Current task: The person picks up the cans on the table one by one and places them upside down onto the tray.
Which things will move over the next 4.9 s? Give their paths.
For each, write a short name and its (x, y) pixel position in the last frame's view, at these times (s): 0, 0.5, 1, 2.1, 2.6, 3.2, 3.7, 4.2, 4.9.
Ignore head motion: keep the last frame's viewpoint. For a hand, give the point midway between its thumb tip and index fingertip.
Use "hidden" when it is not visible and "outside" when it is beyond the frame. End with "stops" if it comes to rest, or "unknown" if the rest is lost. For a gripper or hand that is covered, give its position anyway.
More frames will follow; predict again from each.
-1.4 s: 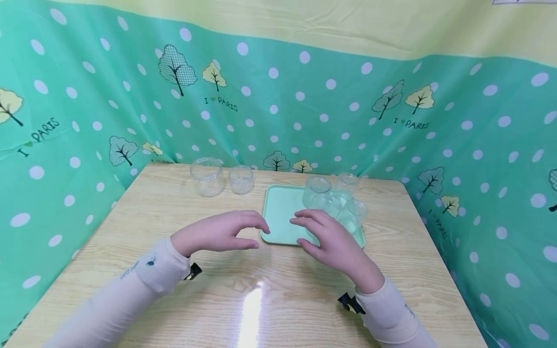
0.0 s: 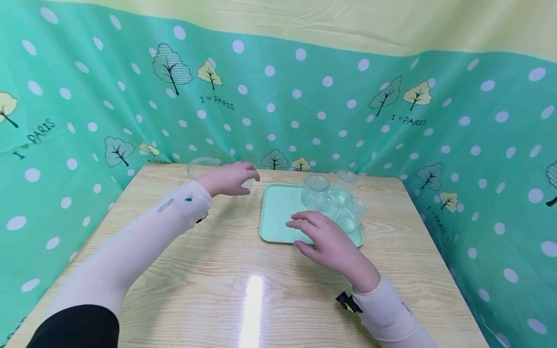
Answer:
small clear plastic can: (239, 180) (239, 180) (239, 180) (240, 180) (240, 178) (243, 168) (245, 162) (248, 163) (251, 168)
left hand: (251, 188) (251, 181) (251, 176) (243, 179) (241, 178) (241, 167) (243, 165) (245, 166) (244, 173)

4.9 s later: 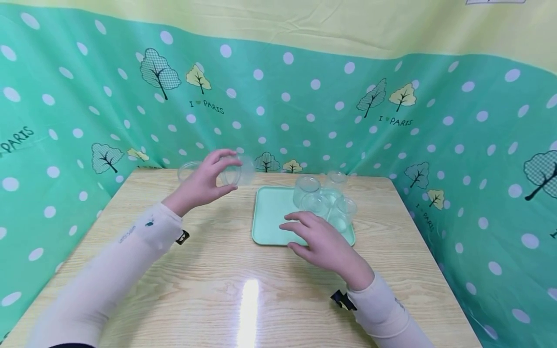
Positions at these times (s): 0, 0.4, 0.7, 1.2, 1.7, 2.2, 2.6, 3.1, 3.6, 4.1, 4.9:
small clear plastic can: (239, 171) (241, 178) (241, 183) (243, 189) (246, 198) (251, 206) (255, 211) (263, 219) (267, 225) stops
left hand: (235, 176) (235, 183) (235, 190) (236, 197) (236, 206) (240, 214) (243, 220) (250, 226) (253, 231) stops
right hand: (281, 238) (281, 239) (281, 238) (281, 238) (281, 238) (281, 235) (282, 232) (282, 227) (278, 230) stops

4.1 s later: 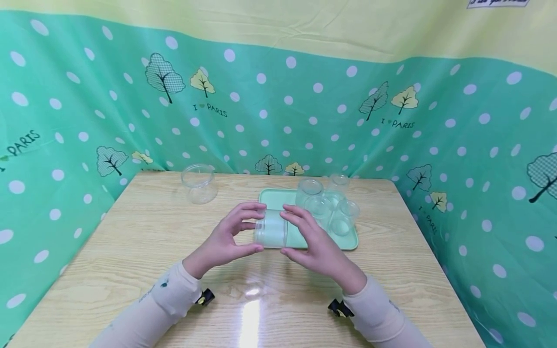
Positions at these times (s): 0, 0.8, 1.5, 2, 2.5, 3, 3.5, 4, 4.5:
small clear plastic can: (272, 229) (270, 229) (270, 229) (270, 229) (270, 221) (280, 210) (285, 190) (282, 178) (279, 172)
left hand: (258, 235) (258, 236) (257, 235) (256, 234) (250, 229) (250, 234) (257, 250) (259, 257) (261, 262)
right hand: (278, 234) (278, 233) (277, 234) (277, 233) (279, 227) (286, 215) (287, 193) (280, 178) (274, 170)

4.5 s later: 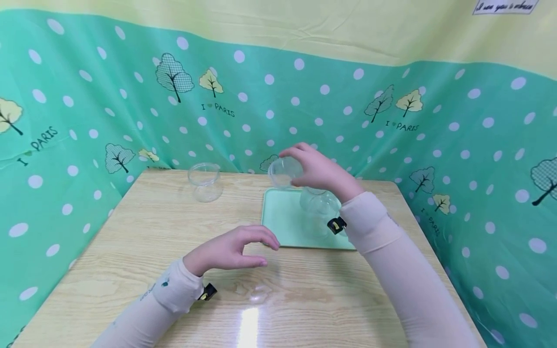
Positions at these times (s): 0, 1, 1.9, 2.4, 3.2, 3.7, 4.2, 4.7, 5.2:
small clear plastic can: (286, 172) (281, 178) (279, 189) (280, 192) (282, 196) stops
right hand: (282, 170) (275, 175) (272, 185) (272, 188) stops

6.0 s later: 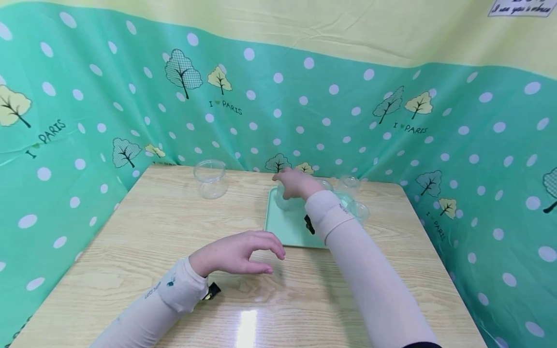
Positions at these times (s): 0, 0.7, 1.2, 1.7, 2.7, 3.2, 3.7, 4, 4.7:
left hand: (274, 269) (274, 265) (274, 262) (272, 261) (272, 257) (272, 255) (268, 252) stops
right hand: (276, 187) (274, 178) (274, 177) (277, 188) (290, 213) (295, 224) (297, 230) stops

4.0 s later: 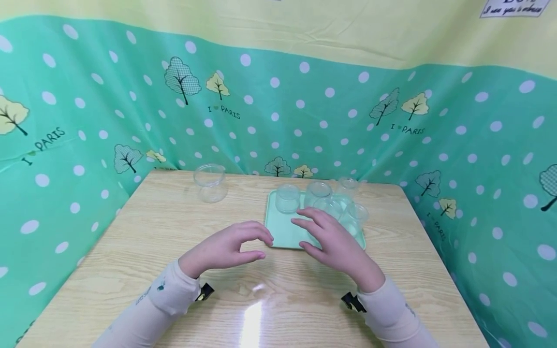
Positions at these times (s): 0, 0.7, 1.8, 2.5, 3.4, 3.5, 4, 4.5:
left hand: (265, 254) (262, 255) (258, 246) (251, 234) (248, 221) (248, 218) (244, 210) (238, 201)

